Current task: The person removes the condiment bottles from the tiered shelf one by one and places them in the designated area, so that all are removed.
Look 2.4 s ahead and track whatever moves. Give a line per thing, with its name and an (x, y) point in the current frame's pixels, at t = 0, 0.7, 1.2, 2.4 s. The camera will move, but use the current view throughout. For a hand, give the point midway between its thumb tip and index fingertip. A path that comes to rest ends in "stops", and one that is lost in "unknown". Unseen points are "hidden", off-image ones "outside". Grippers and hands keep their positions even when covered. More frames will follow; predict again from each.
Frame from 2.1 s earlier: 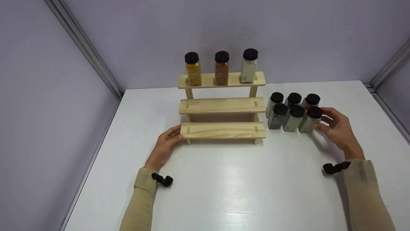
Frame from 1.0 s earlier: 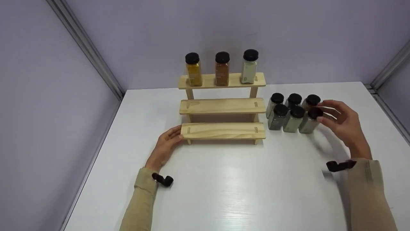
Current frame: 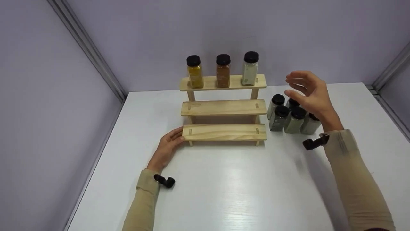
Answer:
right hand: (287, 83) (264, 72) (253, 68) (250, 66)

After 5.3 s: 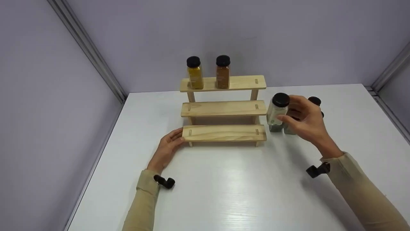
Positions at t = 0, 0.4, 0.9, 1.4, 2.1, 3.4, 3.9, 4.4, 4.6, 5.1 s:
pale green spice jar with black lid: (277, 109) (280, 114) (282, 120) (283, 127) (281, 132) (280, 134) (280, 134) (280, 134) (280, 134) hidden
right hand: (279, 108) (282, 112) (285, 118) (285, 125) (283, 130) (285, 126) (278, 113) (259, 97) (250, 92) (237, 80)

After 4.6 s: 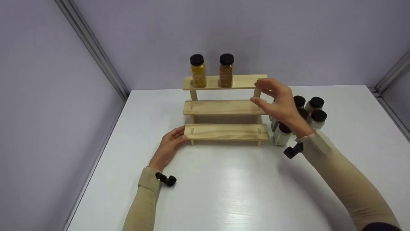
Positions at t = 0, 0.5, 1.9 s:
right hand: (253, 91) (241, 78) (227, 69)

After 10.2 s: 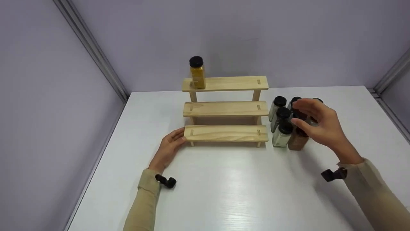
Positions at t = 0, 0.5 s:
right hand: (293, 112) (267, 105)

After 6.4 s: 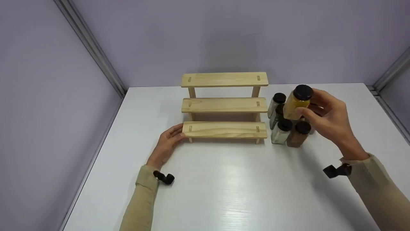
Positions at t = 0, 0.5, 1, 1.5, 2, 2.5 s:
yellow spice jar with black lid: (298, 103) (315, 110) (330, 115) (330, 124) (322, 131) (317, 135)
right hand: (298, 100) (316, 108) (329, 113) (330, 122) (324, 129) (318, 133)

